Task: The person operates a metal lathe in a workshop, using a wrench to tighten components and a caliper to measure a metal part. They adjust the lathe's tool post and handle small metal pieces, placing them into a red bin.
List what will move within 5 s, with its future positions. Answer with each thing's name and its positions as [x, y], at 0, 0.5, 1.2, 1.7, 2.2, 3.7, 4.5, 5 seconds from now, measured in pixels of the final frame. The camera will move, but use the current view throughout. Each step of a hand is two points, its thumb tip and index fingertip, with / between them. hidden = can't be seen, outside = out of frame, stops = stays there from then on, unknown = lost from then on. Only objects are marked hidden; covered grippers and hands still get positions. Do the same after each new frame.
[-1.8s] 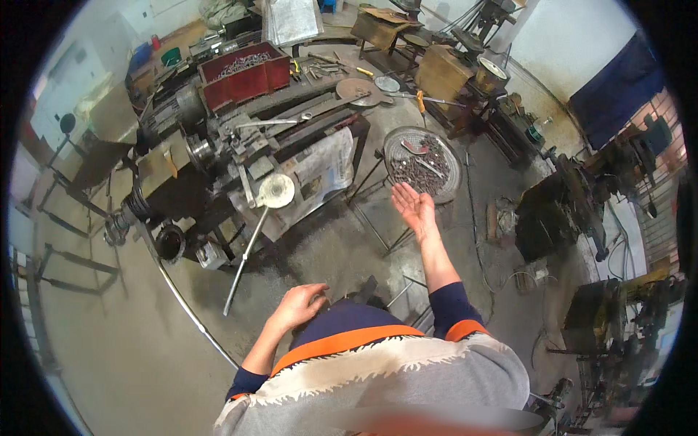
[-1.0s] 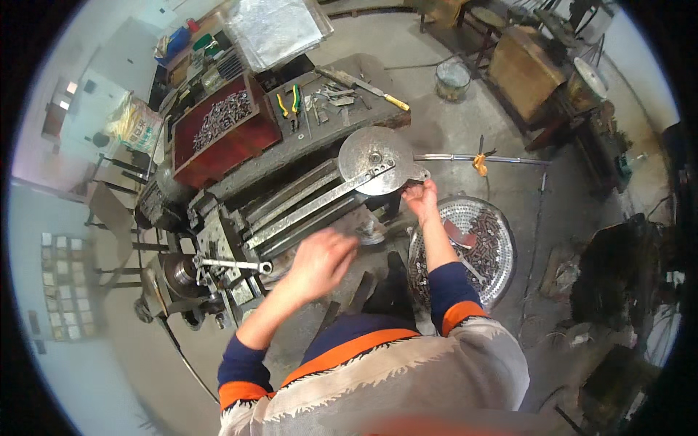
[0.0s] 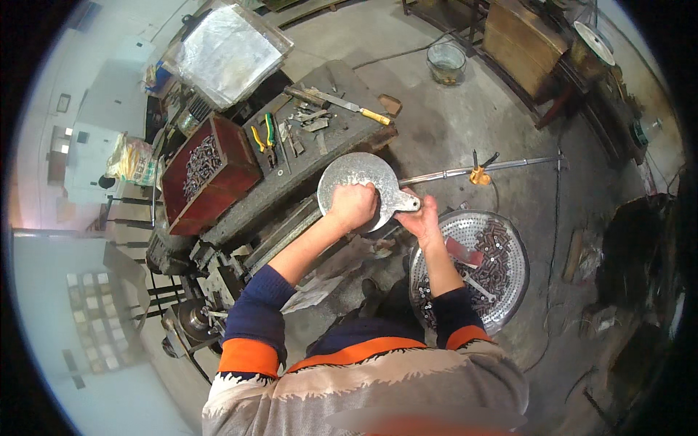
left hand: [375, 198]/[364, 197] [373, 197]/[360, 200] [370, 205]/[361, 199] [369, 201]/[360, 202] [361, 206]/[358, 204] [367, 204]/[359, 202] [369, 209]/[364, 206] [370, 202]/[363, 200]
right hand: [424, 196]/[401, 187] [423, 191]/[391, 183] [412, 187]/[388, 180] [400, 192]/[391, 189] [410, 189]/[399, 189] stops

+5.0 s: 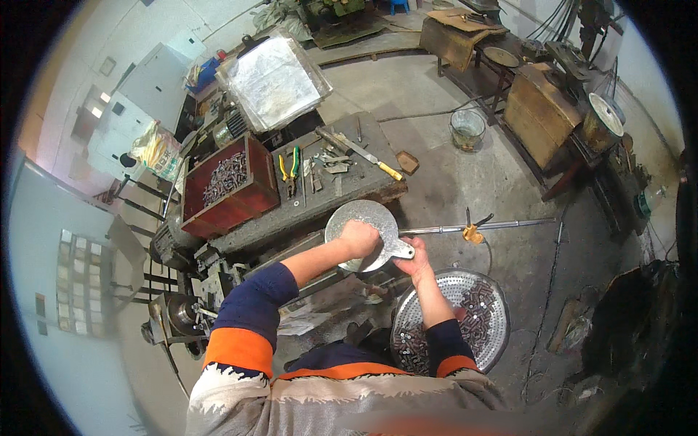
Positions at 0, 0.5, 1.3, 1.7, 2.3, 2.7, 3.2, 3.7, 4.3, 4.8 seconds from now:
long steel ring wrench: hidden [212, 315] [212, 315] [212, 315] [212, 315] [219, 312] [220, 311] [221, 311] [223, 285] [197, 262]
left hand: [372, 245]/[366, 243] [371, 248]/[369, 245] [373, 250]/[371, 247] [288, 297]/[289, 282] [245, 378]/[246, 377] [243, 376]/[250, 384] [243, 374]/[250, 381] [245, 374]/[252, 381] [245, 377]/[251, 384] [242, 382]/[246, 386]
right hand: [410, 237]/[397, 236] [413, 236]/[399, 235] [422, 233]/[404, 232] [437, 230]/[422, 225] [269, 329]/[248, 303] [269, 324]/[256, 300] [267, 316]/[265, 303] [270, 310]/[273, 300] [265, 267]/[266, 258] [216, 233]/[214, 227]

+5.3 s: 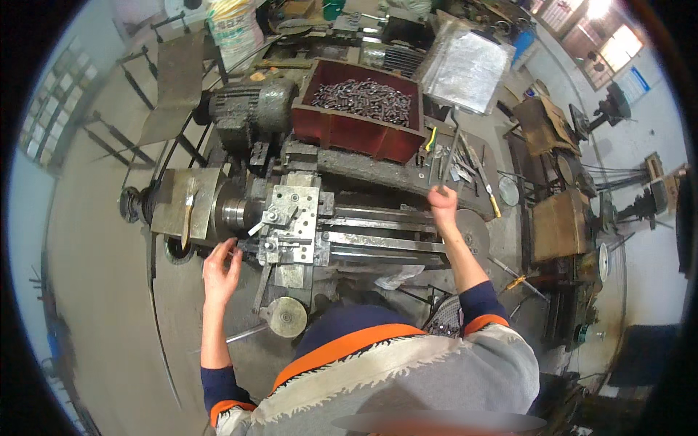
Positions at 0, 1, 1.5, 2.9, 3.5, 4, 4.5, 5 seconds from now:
small metal plate with a hole: hidden [452, 173] [292, 214] [294, 215] [293, 214] [295, 212] [300, 208] [317, 199]
steel lathe cutting tool bar: [256, 228] hidden hidden hidden hidden hidden [257, 218] [270, 191]
left hand: [239, 251]/[236, 241] [273, 217]/[266, 218] [261, 230]/[261, 211] [263, 235]/[256, 231] [268, 233]/[259, 230] [263, 236]/[257, 233] [259, 230]/[254, 231] [280, 201]/[279, 201]
right hand: [431, 190]/[431, 193] [450, 179]/[455, 165] [314, 225]/[307, 218] [317, 223]/[308, 217] [316, 223]/[308, 217] [315, 222]/[311, 216] [321, 218]/[313, 212] [347, 208]/[328, 204]

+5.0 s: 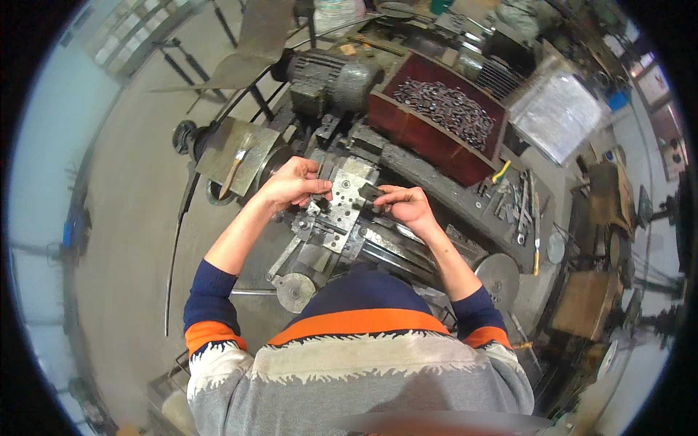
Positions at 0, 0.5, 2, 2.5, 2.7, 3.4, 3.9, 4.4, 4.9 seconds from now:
small metal plate with a hole: [370, 193] [464, 230] [513, 247] [483, 228] [437, 215] [346, 205] [349, 207] stops
steel lathe cutting tool bar: [324, 172] [427, 196] [503, 186] hidden hidden hidden hidden hidden hidden
left hand: [331, 185]/[330, 184] [430, 207]/[428, 205] [503, 194]/[501, 187] [459, 198]/[465, 194] [364, 168]/[368, 157] [304, 206]/[314, 186] [318, 207]/[317, 195] [326, 200]/[317, 188] [321, 199]/[317, 182]
right hand: [396, 213]/[378, 202] [476, 255]/[465, 239] [504, 269]/[503, 253] [488, 246]/[479, 235] [451, 237]/[438, 223] [356, 227]/[350, 216] [357, 227]/[353, 217] stops

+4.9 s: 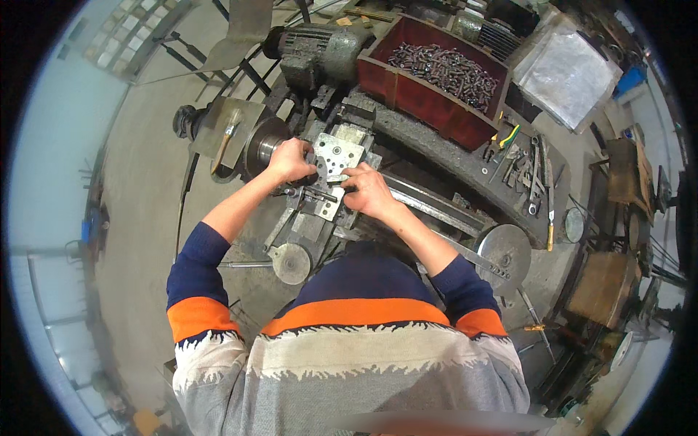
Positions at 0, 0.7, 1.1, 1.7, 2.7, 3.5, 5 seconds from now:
small metal plate with a hole: [337, 179] [322, 177] [326, 162] [323, 165] [320, 168] [318, 177] hidden
left hand: [313, 168]/[309, 152] [310, 169]/[306, 153] [312, 171]/[309, 155] [311, 171]/[312, 152] [311, 171]/[314, 151] [292, 164]/[306, 143] [293, 178]/[316, 152]
right hand: [349, 197]/[346, 189] [335, 201]/[328, 186] [338, 191]/[337, 178] [333, 194]/[329, 176] [329, 196]/[327, 178] [343, 201]/[340, 184] [322, 198]/[320, 183]

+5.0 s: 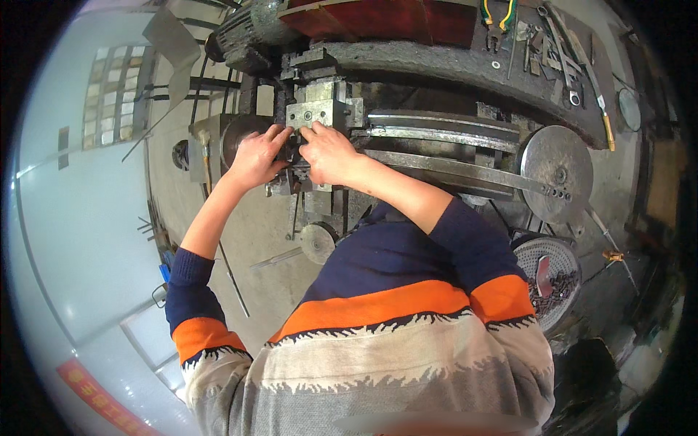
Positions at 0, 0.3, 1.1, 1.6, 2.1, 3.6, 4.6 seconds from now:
left hand: [282, 164]/[289, 128] [282, 164]/[288, 132] [293, 139]/[276, 148] [290, 128]/[282, 152] [286, 129]/[289, 146] [307, 106]/[358, 115] [407, 149]/[415, 151]

